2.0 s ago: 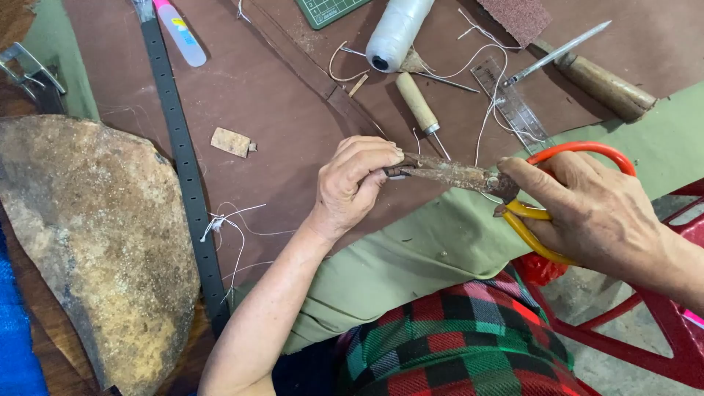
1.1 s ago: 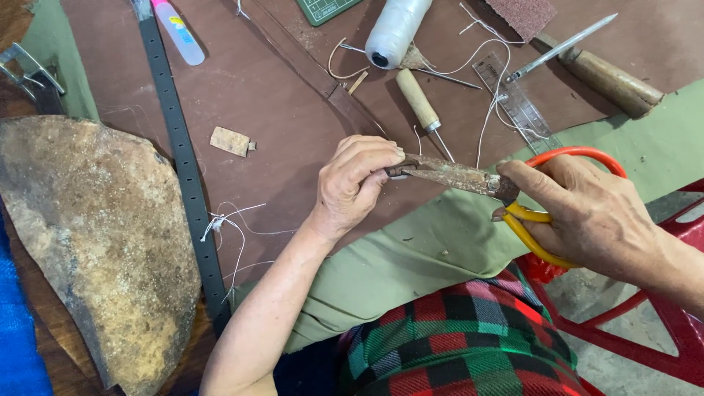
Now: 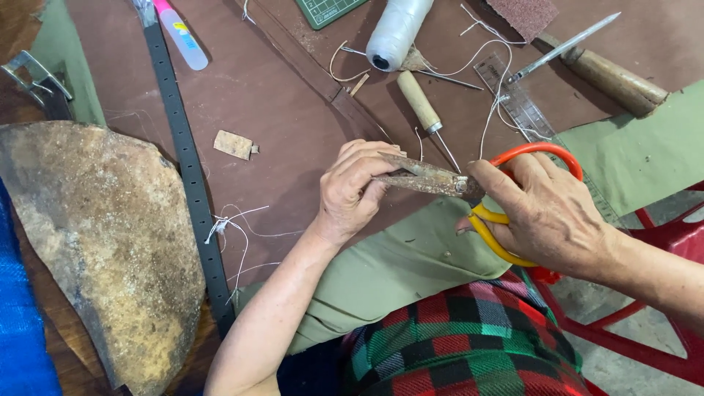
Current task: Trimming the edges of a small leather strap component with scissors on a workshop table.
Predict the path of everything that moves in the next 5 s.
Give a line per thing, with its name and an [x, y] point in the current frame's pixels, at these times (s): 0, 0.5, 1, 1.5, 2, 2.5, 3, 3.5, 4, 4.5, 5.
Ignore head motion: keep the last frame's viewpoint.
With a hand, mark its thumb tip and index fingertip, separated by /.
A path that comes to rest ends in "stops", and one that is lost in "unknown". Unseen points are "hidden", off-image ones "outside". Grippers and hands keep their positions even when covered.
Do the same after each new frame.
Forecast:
scissors with orange and yellow handles: [471, 188] [465, 188] [464, 187] [459, 184] [511, 153] [478, 146] [459, 237] [447, 241] stops
brown leather strap: [347, 103] [349, 108] [349, 109] [350, 109] [353, 107] [354, 107] [330, 95] [331, 94] stops
left hand: [388, 172]/[396, 168] [381, 173]/[392, 168] [390, 171]/[391, 169] [387, 171]/[385, 167] [391, 171]/[399, 163] [398, 168]/[394, 159] [367, 151]/[374, 146] [364, 153]/[374, 149] [371, 158]/[380, 150] stops
right hand: [460, 225]/[476, 167] [452, 225]/[475, 175] [450, 221]/[471, 172] [442, 217]/[470, 172] [478, 189]/[485, 151] [443, 189]/[448, 147] [499, 257]/[437, 257] [478, 267]/[427, 260] [467, 267]/[427, 252] [464, 272]/[433, 255] [462, 274]/[430, 257]

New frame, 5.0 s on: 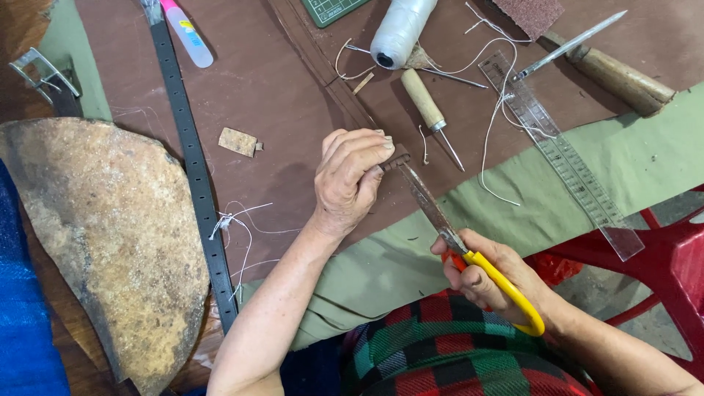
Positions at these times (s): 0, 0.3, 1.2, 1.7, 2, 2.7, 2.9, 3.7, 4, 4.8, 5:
scissors with orange and yellow handles: [454, 241] [455, 240] [454, 228] [451, 232] [451, 234] [458, 235] [452, 239] [441, 223] stops
brown leather strap: [342, 93] [337, 93] [341, 92] [344, 96] [343, 94] [347, 93] [345, 96] [355, 97] [358, 99] stops
left hand: [378, 156]/[387, 152] [384, 153]/[392, 153] [385, 162]/[392, 153] [385, 162]/[390, 155] [387, 161]/[390, 155] [391, 167]/[398, 159] [389, 165]/[393, 156] [389, 161]/[385, 151] [391, 164]/[385, 154] [385, 169]/[384, 155] [386, 169]/[387, 158]
right hand: [466, 273]/[434, 255] [463, 270]/[438, 249] [440, 251]/[441, 224] [434, 254]/[434, 231] [441, 258]/[442, 257] [449, 257]/[446, 238] [439, 264]/[436, 245] [423, 256]/[434, 216] [421, 256]/[436, 213] [424, 258]/[434, 214] [427, 257]/[432, 215]

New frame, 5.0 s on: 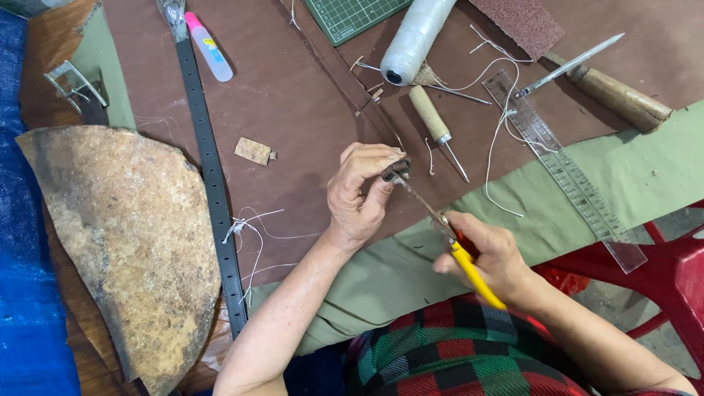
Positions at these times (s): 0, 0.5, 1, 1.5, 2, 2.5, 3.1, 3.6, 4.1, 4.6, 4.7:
scissors with orange and yellow handles: [448, 231] [495, 239] [470, 247] [465, 247] [465, 248] [461, 245] [465, 243] [469, 240] [473, 238] [471, 228] [469, 223]
left hand: [397, 176]/[398, 165] [381, 169]/[394, 168] [387, 173]/[398, 166] [389, 168]/[397, 165] [399, 178]/[406, 170] stops
right hand: [434, 263]/[440, 222] [511, 280]/[467, 247] [473, 285]/[452, 256] [469, 282]/[447, 261] [467, 283]/[452, 260] [459, 280]/[445, 258] [490, 264]/[449, 266] [455, 279]/[463, 233] [456, 277]/[468, 234] [452, 257]/[467, 213] [454, 252]/[469, 209]

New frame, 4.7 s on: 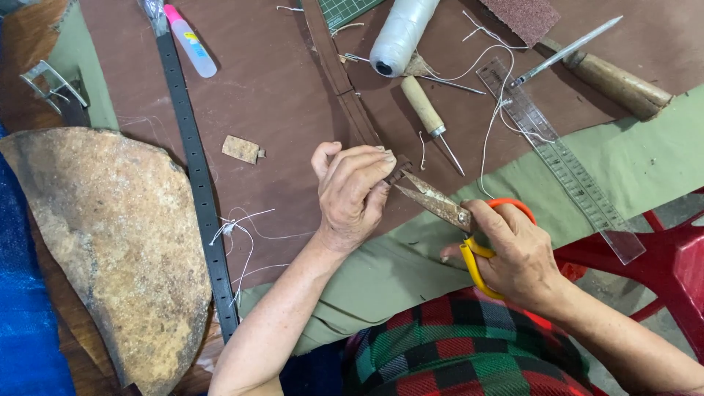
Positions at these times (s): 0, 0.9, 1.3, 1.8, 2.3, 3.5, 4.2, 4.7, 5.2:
scissors with orange and yellow handles: [463, 219] [463, 212] [464, 210] [467, 204] stops
right hand: [449, 248]/[462, 205] [454, 229]/[460, 197] [454, 229]/[464, 196] [461, 222]/[466, 193] [467, 219]/[468, 191] [448, 221]/[464, 183] [456, 221]/[464, 185] [449, 224]/[465, 191] [464, 223]/[470, 188]

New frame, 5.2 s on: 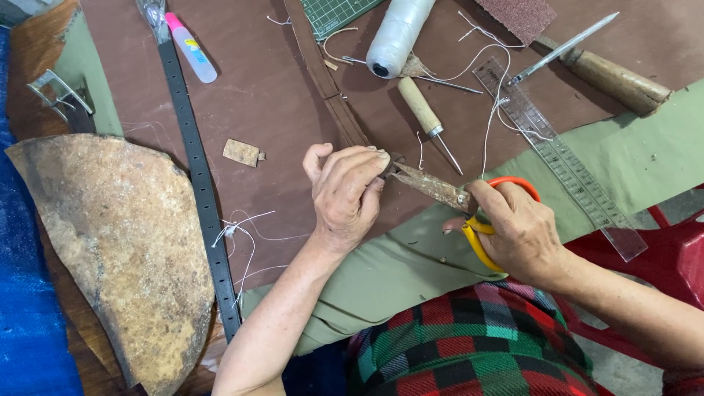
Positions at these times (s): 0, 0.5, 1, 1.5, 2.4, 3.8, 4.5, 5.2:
scissors with orange and yellow handles: [465, 201] [463, 201] [461, 200] [460, 194] [483, 153] [377, 109] [369, 113] [344, 158]
brown leather strap: [337, 107] [338, 107] [337, 109] [336, 109] [344, 106] [324, 87] [311, 85] [301, 85]
left hand: [387, 174]/[388, 165] [387, 175]/[388, 166] [387, 172]/[386, 167] [385, 167]/[383, 165] [373, 163]/[375, 155] [358, 144]/[347, 136] [290, 117]/[278, 113] [266, 117]/[259, 110]
right hand: [463, 221]/[467, 186] [457, 214]/[466, 186] [451, 216]/[466, 189] [461, 210]/[466, 185] [448, 189]/[457, 148] [359, 137]/[349, 91] [357, 144]/[355, 106] [357, 146]/[346, 184]

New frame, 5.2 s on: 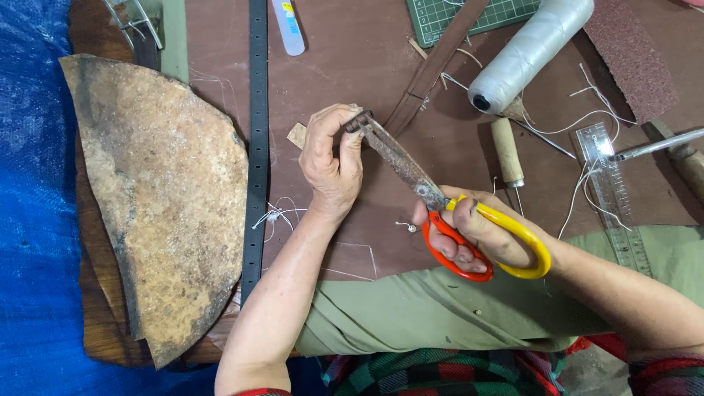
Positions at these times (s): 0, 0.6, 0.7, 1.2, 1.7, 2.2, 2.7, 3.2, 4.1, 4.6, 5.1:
scissors with orange and yellow handles: [433, 197] [434, 197] [434, 197] [432, 198] [442, 190] [457, 176] [441, 195] [441, 198] [437, 198] [439, 196] [450, 183]
brown leather strap: [409, 103] [411, 103] [411, 103] [411, 103] [413, 101] [421, 91] [417, 90] [416, 89] [415, 89] stops
left hand: [360, 124]/[355, 114] [359, 126]/[355, 116] [361, 127]/[356, 118] [365, 131]/[360, 121] [385, 146]/[381, 135] [386, 143]/[386, 135] [369, 130]/[362, 120] [371, 129]/[365, 119] [372, 132]/[368, 121] [375, 134]/[369, 123] [405, 157]/[403, 148]
right hand: [460, 196]/[421, 220] [456, 198]/[420, 219] [459, 198]/[420, 219] [463, 196]/[415, 214] [445, 212]/[434, 216] [463, 195]/[449, 209] [460, 216]/[435, 227] [456, 213]/[437, 237] [446, 221]/[429, 226] [447, 206]/[438, 237] [459, 203]/[442, 217]

